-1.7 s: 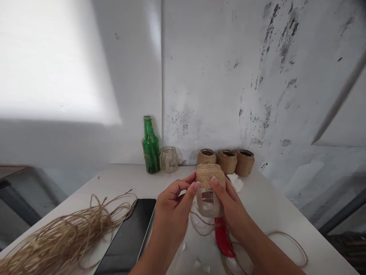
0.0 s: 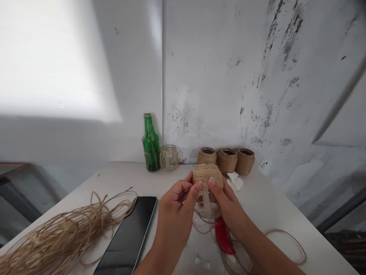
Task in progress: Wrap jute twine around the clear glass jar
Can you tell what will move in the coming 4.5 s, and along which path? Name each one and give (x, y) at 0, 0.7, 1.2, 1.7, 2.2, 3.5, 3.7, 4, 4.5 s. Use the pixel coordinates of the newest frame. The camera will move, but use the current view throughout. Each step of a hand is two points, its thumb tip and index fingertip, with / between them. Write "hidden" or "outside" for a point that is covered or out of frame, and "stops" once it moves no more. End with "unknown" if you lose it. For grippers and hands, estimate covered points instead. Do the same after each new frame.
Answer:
working strand of jute twine: (203, 223) (202, 223) (202, 223) (203, 225) (204, 226) (202, 233) (201, 229) (199, 222) (205, 224)
left hand: (199, 183)/(200, 197) (201, 181)/(201, 193) (200, 183)/(199, 195) (199, 185)/(200, 196) (200, 185)/(201, 196) (201, 177)/(188, 201) (202, 181)/(185, 200) (190, 175)/(181, 191) (211, 190)/(202, 189)
right hand: (211, 176)/(204, 171) (214, 175)/(204, 173) (214, 173)/(208, 173) (203, 182)/(204, 175) (207, 179)/(203, 176) (211, 175)/(209, 175) stops

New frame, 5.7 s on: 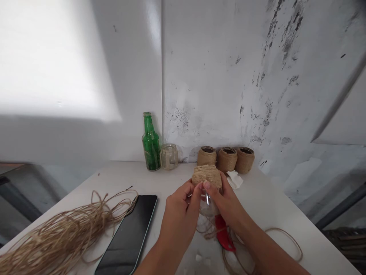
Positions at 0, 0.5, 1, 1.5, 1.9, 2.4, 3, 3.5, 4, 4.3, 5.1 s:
glass jar half wrapped in twine: (207, 189) (212, 185) (210, 187) (211, 186) stops
working strand of jute twine: (208, 228) (208, 222) (208, 222) (207, 221) (206, 220) (206, 218) stops
left hand: (201, 183)/(201, 201) (203, 185)/(201, 198) (202, 182)/(198, 196) (205, 182)/(195, 196) (202, 184)/(195, 197) (203, 185)/(195, 200) (204, 183)/(196, 198) (201, 179)/(192, 192) (202, 179)/(193, 193) (201, 182)/(194, 196) (201, 181)/(195, 196)
right hand: (206, 178)/(206, 172) (213, 175)/(210, 170) (211, 176)/(208, 171) (213, 174)/(209, 170) (213, 173)/(207, 170) (208, 177)/(207, 168) (211, 177)/(208, 168) (216, 174)/(207, 171) (215, 173)/(206, 170) stops

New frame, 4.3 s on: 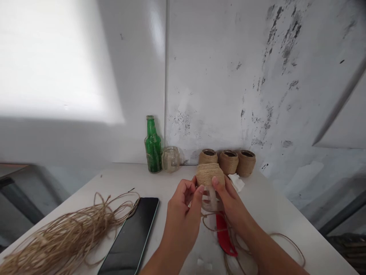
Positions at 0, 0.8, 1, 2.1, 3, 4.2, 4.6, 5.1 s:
glass jar half wrapped in twine: (211, 187) (212, 187) (212, 187) (213, 187) (214, 187) (221, 180) (214, 185) (213, 186)
working strand of jute twine: (208, 218) (207, 219) (207, 219) (208, 219) (208, 218) (220, 223) (217, 223) (216, 222)
left hand: (202, 186)/(196, 199) (203, 184)/(197, 199) (204, 184)/(197, 198) (204, 184)/(196, 197) (205, 185)/(195, 197) (205, 191)/(193, 173) (208, 190)/(205, 196) (199, 188)/(200, 192)
right hand: (213, 177)/(210, 170) (214, 176)/(209, 171) (213, 177)/(209, 171) (214, 177)/(211, 169) (214, 178)/(212, 170) (225, 171)/(220, 169) (216, 177)/(213, 168) (213, 179)/(212, 170)

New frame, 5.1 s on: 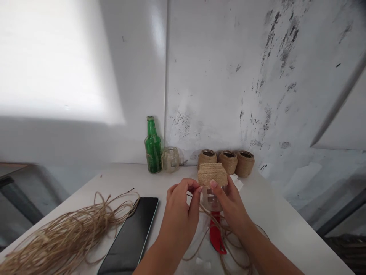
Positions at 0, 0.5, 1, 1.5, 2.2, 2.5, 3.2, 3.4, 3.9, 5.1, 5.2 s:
left hand: (199, 188)/(200, 192) (203, 188)/(202, 199) (203, 188)/(203, 201) (204, 189)/(203, 204) (205, 188)/(204, 204) (204, 187)/(203, 200) (203, 187)/(201, 199) (204, 186)/(201, 198) (204, 188)/(201, 200) stops
right hand: (212, 179)/(212, 171) (215, 177)/(213, 173) (216, 177)/(211, 173) (207, 181)/(206, 176) (209, 180)/(206, 177) (210, 179)/(205, 177) (208, 179)/(204, 175) (208, 179)/(204, 176) stops

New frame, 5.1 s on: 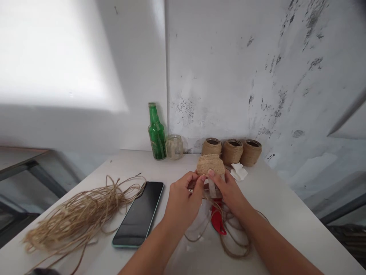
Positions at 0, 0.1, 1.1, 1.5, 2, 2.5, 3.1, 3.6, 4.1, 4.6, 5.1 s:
left hand: (206, 176)/(204, 188) (206, 176)/(205, 187) (208, 176)/(205, 187) (207, 175)/(205, 187) (206, 176)/(206, 185) (206, 175)/(207, 183) (206, 175)/(207, 182) (206, 175)/(206, 181) (206, 176)/(206, 179) (206, 175)/(207, 178) (205, 174)/(204, 175)
right hand: (209, 169)/(208, 167) (209, 170)/(208, 166) (210, 169)/(207, 165) (210, 169)/(208, 166) (212, 169)/(209, 165) (206, 173)/(212, 162) (211, 168)/(212, 162) (211, 168)/(212, 163) (208, 170)/(210, 162) (211, 167)/(213, 161) (212, 167)/(215, 162)

